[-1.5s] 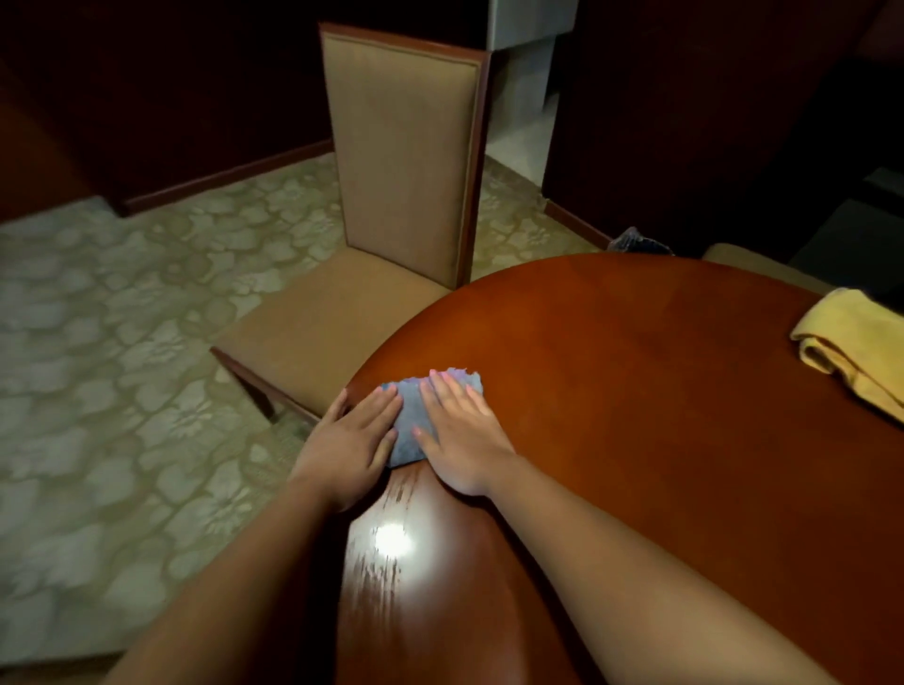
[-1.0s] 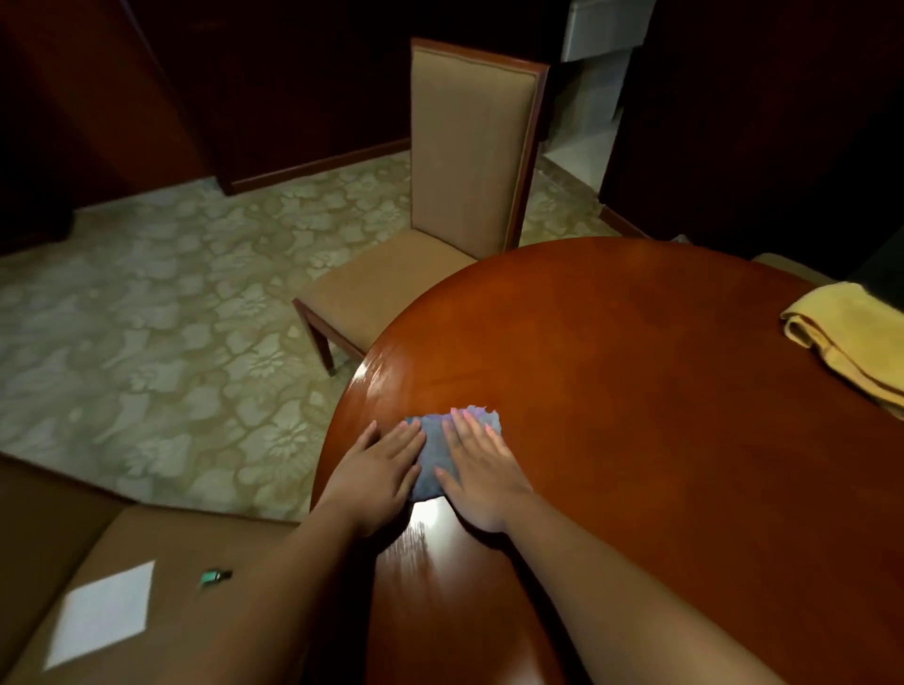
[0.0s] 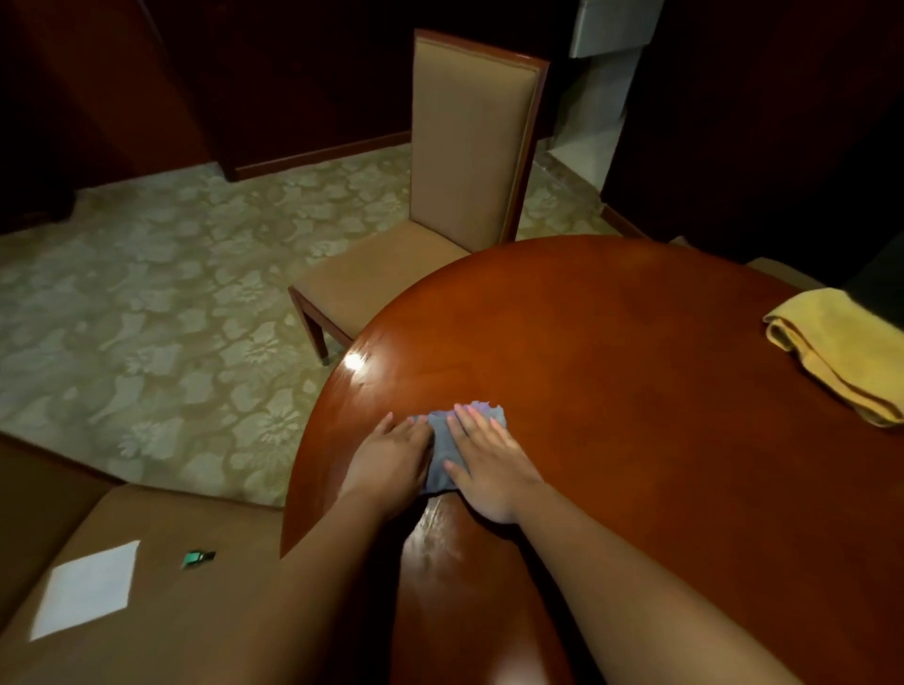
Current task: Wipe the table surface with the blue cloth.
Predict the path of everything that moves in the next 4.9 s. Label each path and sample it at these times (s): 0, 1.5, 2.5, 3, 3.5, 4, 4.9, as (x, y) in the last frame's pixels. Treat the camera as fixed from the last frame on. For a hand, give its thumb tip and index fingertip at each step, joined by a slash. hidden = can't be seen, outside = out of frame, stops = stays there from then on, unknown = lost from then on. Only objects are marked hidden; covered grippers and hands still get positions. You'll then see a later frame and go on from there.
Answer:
blue cloth: (442, 446) (689, 309) (562, 555) (532, 482) (491, 383) (462, 447) outside
left hand: (437, 448)/(433, 420) (677, 310)/(686, 286) (538, 599)/(519, 560) (533, 501)/(528, 443) (482, 389)/(492, 352) (454, 466)/(453, 413) outside/(507, 627)
right hand: (442, 453)/(451, 405) (689, 312)/(705, 290) (593, 602)/(578, 508) (527, 490)/(546, 441) (485, 390)/(508, 356) (458, 456)/(477, 409) outside/(525, 620)

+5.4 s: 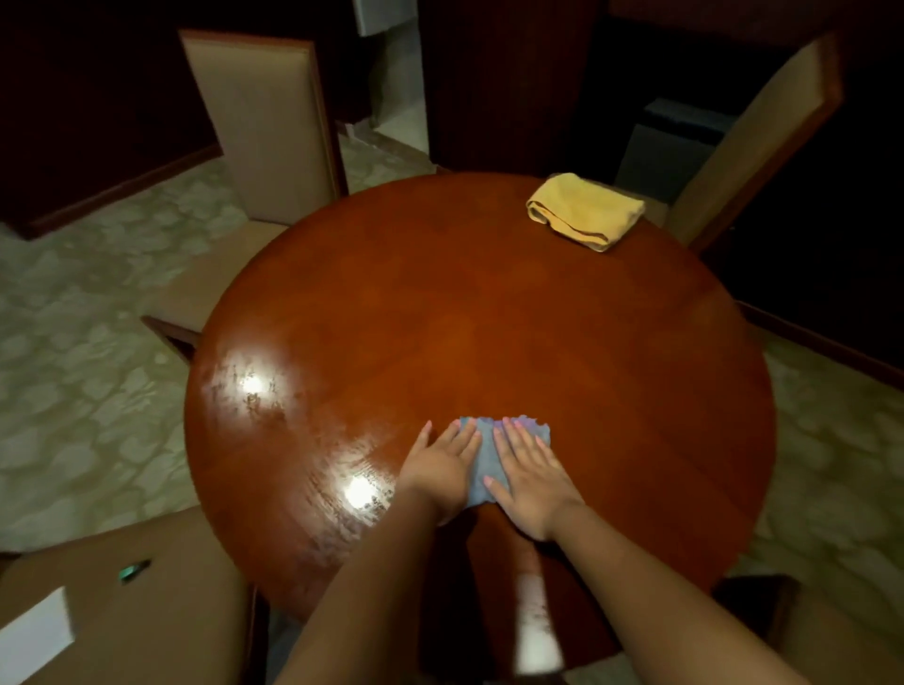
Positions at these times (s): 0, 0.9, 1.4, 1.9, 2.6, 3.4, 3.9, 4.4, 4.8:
blue cloth: (486, 456) (406, 581) (451, 621) (291, 583) (417, 601) (222, 480) (234, 402) (277, 430) (392, 418)
left hand: (473, 470)/(477, 422) (393, 588)/(412, 527) (434, 624)/(458, 568) (276, 585)/(300, 526) (410, 603)/(426, 547) (194, 490)/(220, 437) (223, 405)/(224, 371) (266, 433)/(270, 394) (377, 421)/(390, 382)
right hand: (489, 478)/(498, 420) (377, 622)/(430, 532) (433, 642)/(481, 573) (274, 605)/(312, 536) (394, 630)/(445, 556) (220, 493)/(244, 442) (225, 411)/(242, 372) (272, 439)/(290, 397) (397, 422)/(405, 382)

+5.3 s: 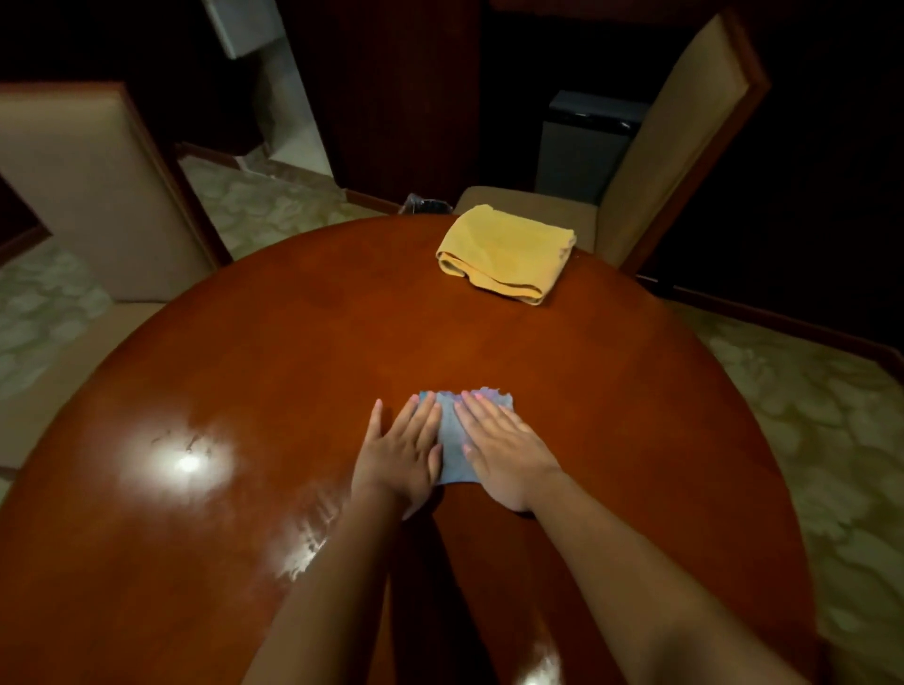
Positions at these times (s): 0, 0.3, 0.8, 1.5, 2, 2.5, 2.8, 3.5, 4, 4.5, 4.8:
blue cloth: (452, 436) (460, 362) (458, 318) (358, 503) outside outside outside (428, 469) (423, 414) (419, 453) (419, 555)
left hand: (439, 445)/(440, 394) (455, 364)/(449, 328) (452, 319)/(449, 288) (345, 510)/(344, 458) outside outside outside/(369, 614) (406, 467)/(403, 418) (410, 421)/(393, 383) (404, 459)/(393, 414) (401, 569)/(391, 509)
right hand: (461, 435)/(457, 390) (464, 360)/(462, 326) (464, 318)/(464, 288) (362, 510)/(369, 453) outside/(202, 673) outside outside/(397, 608) (438, 446)/(439, 419) (447, 410)/(437, 393) (431, 447)/(419, 409) (432, 556)/(422, 502)

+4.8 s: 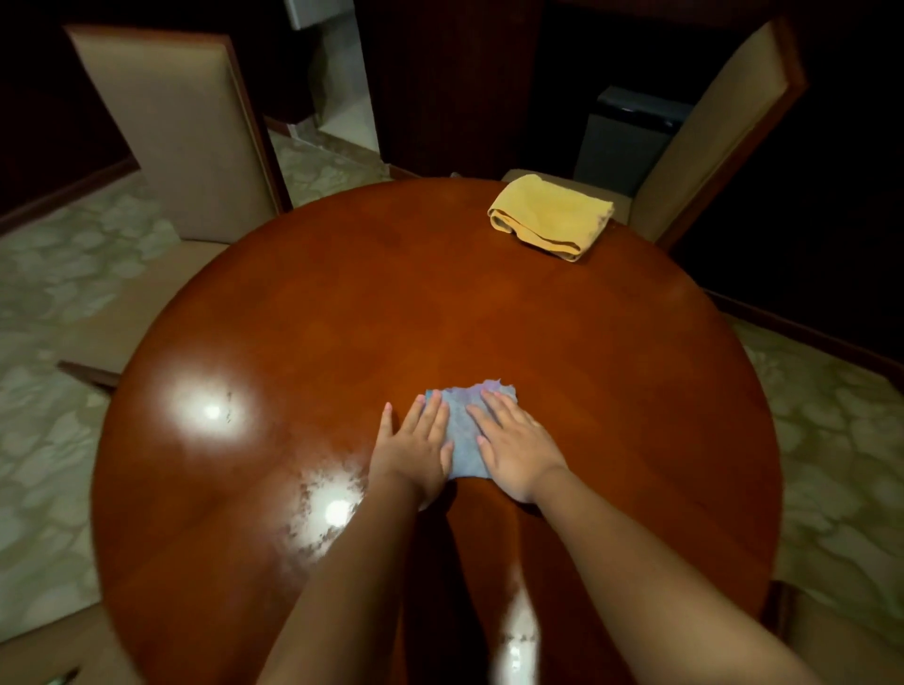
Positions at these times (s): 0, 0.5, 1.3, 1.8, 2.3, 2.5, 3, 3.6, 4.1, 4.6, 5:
blue cloth: (465, 429) (457, 593) outside outside (533, 673) (543, 631) (501, 602) (330, 680) (492, 616) (539, 544) (546, 543)
left hand: (450, 437)/(444, 395) (440, 595)/(447, 532) outside/(291, 641) outside/(507, 653) (515, 672)/(526, 596) (524, 635)/(534, 566) (484, 608)/(492, 542) outside/(321, 614) (473, 625)/(482, 556) (520, 554)/(532, 495) (513, 597)/(529, 529)
right hand: (476, 428)/(469, 392) (468, 647)/(482, 542) outside/(325, 647) outside outside/(560, 616) outside/(567, 583) (518, 652)/(525, 549) outside/(353, 619) (501, 643)/(517, 583) (553, 569)/(560, 512) (546, 621)/(550, 567)

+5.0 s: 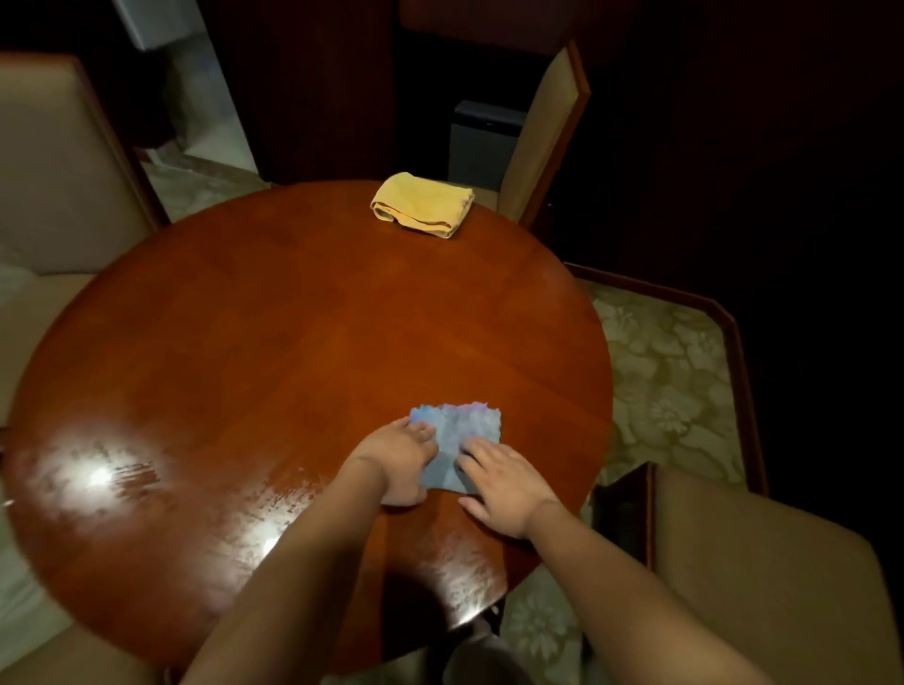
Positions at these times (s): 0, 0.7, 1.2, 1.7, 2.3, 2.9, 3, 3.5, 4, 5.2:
blue cloth: (452, 441) (442, 433) (394, 505) (398, 466) (454, 357) (480, 305) (484, 290) (491, 232) (485, 213) (468, 281)
left hand: (432, 482)/(439, 436) (395, 430)/(404, 441) (353, 486)/(360, 504) (368, 480)/(378, 482) (436, 362)/(434, 360) (462, 327)/(471, 315) (466, 311)/(476, 298) (482, 257)/(481, 240) (482, 245)/(474, 223) (486, 299)/(477, 311)
right hand: (460, 494)/(460, 461) (456, 439)/(463, 440) (406, 482)/(420, 492) (391, 491)/(405, 430) (445, 375)/(450, 334) (472, 323)/(475, 287) (477, 309)/(476, 274) (487, 250)/(475, 226) (492, 225)/(469, 210) (480, 306)/(466, 306)

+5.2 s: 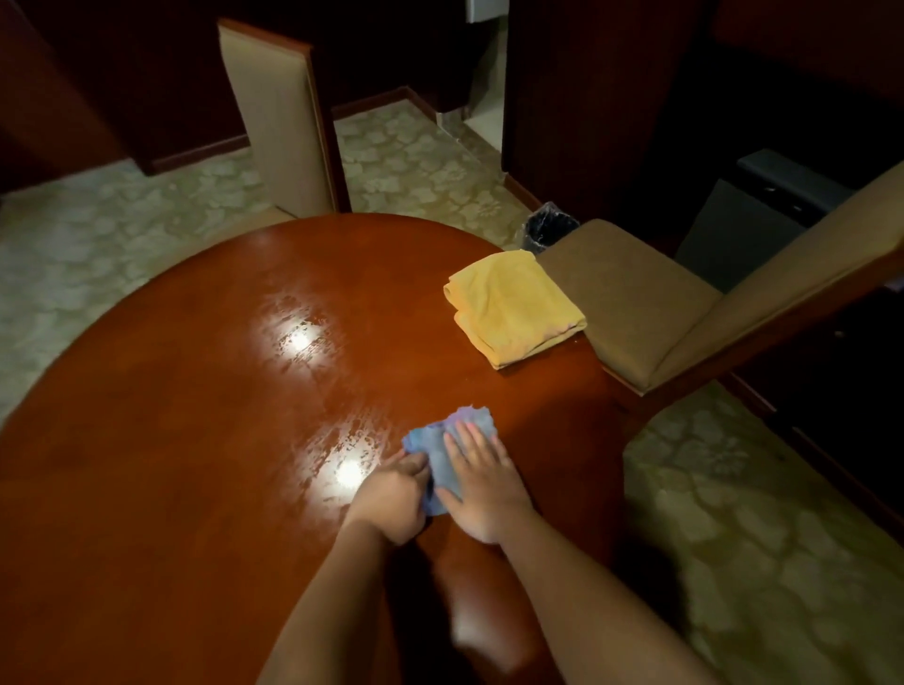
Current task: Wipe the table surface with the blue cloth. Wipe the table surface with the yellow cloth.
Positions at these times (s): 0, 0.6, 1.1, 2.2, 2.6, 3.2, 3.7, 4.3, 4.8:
blue cloth: (441, 458) (543, 387) (540, 374) (469, 413) (513, 458) (539, 393) stops
yellow cloth: (514, 305) (514, 305) (514, 305) (514, 305) (514, 305) (514, 305) (505, 299) (501, 299) (457, 331)
left hand: (431, 505)/(427, 502) (533, 412)/(540, 379) (521, 396)/(533, 379) (419, 434)/(424, 439) (475, 468)/(486, 466) (539, 404)/(530, 401) (508, 351)/(496, 367) (497, 296)/(490, 292) (412, 300)/(435, 294)
right hand: (441, 496)/(458, 468) (538, 402)/(556, 356) (534, 389)/(548, 345) (471, 427)/(473, 407) (517, 468)/(519, 454) (556, 410)/(559, 398) (546, 323)/(557, 305) (538, 306)/(546, 290) (506, 289)/(480, 323)

